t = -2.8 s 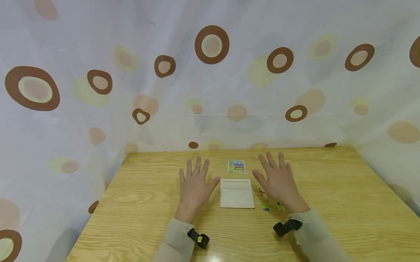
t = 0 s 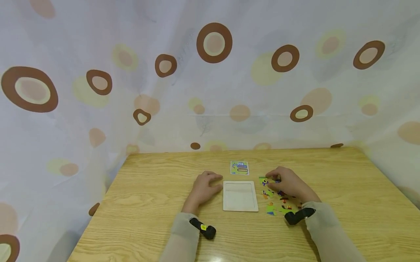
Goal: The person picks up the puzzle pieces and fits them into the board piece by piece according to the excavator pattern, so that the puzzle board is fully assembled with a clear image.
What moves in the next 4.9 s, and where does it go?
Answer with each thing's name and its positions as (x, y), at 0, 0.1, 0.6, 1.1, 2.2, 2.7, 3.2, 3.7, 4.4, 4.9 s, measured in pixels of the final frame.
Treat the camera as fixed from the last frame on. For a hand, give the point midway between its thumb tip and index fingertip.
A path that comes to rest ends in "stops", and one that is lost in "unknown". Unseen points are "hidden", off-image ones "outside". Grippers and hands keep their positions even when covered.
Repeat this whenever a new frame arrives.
green corner puzzle piece with dark mark: (264, 181) (264, 181) (264, 182) (260, 180) (240, 186) (234, 189) (232, 188) stops
right hand: (268, 178) (268, 178) (268, 179) (264, 177) (246, 184) (241, 186) (238, 186) (239, 186) (237, 186) (242, 180)

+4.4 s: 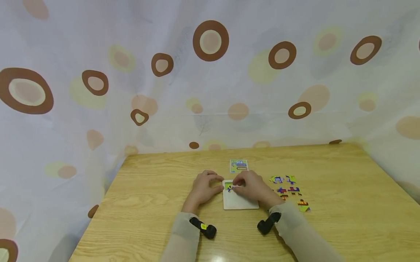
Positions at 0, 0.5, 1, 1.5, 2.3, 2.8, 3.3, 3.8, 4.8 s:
blue and green edge puzzle piece: (276, 179) (276, 179) hidden hidden (276, 179) (277, 179) (275, 178) (269, 175) (242, 176)
right hand: (237, 185) (241, 179) (254, 175) (269, 173) (277, 175) (277, 177) (275, 176) (270, 173) (244, 175)

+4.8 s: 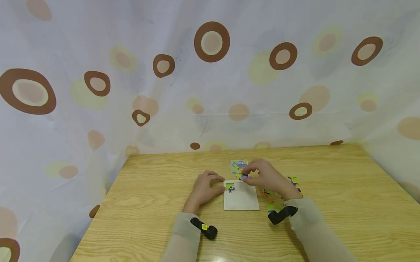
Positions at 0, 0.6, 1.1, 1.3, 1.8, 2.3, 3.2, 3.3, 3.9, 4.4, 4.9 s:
blue and green edge puzzle piece: (243, 177) (241, 184) stops
right hand: (245, 175) (242, 183) (240, 184) (240, 184) (240, 184) (240, 185) (240, 185) (240, 185) (242, 185) (243, 184) (249, 178)

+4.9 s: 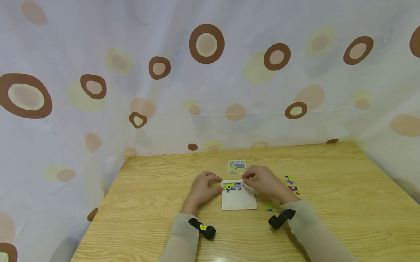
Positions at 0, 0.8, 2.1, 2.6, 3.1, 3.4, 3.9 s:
right hand: (246, 178) (266, 171) (286, 175) (287, 177) (286, 174) (288, 171) (284, 169)

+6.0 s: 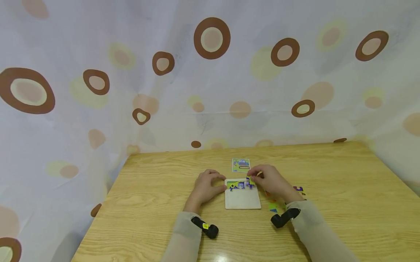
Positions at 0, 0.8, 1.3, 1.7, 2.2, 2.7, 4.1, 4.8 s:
right hand: (253, 175) (250, 178) (249, 182) (249, 182) (248, 181) (249, 183) (269, 179) (274, 185)

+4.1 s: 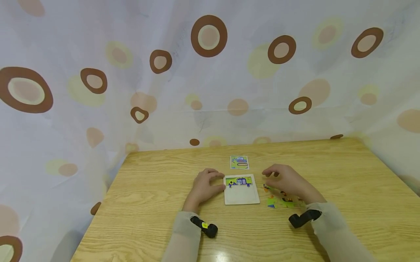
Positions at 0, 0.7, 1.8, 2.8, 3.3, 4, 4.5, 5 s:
green and orange edge puzzle piece: (268, 188) (268, 187) (264, 182) (238, 180) (234, 184) (232, 188) stops
right hand: (266, 176) (272, 182) (267, 179) (242, 178) (239, 183) (236, 187) stops

